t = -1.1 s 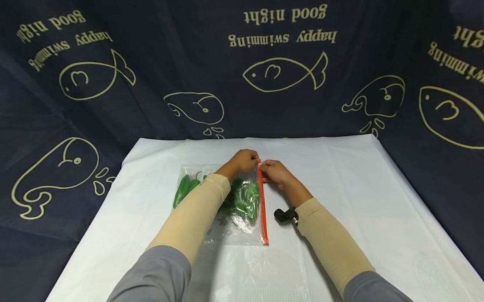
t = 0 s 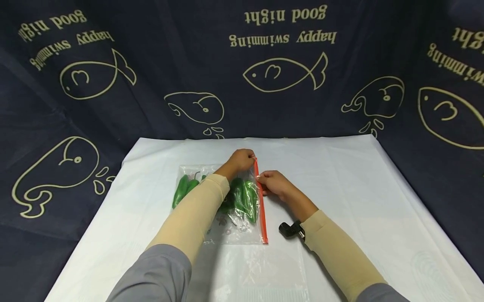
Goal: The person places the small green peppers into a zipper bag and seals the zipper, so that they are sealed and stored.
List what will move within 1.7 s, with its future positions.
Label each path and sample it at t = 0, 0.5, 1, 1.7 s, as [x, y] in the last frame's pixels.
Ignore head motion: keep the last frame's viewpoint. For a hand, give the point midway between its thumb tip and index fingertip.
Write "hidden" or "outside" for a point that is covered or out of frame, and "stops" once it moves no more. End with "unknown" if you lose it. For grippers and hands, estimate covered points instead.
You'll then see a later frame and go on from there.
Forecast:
right hand: [257, 182] [257, 197] [261, 215] [267, 235]

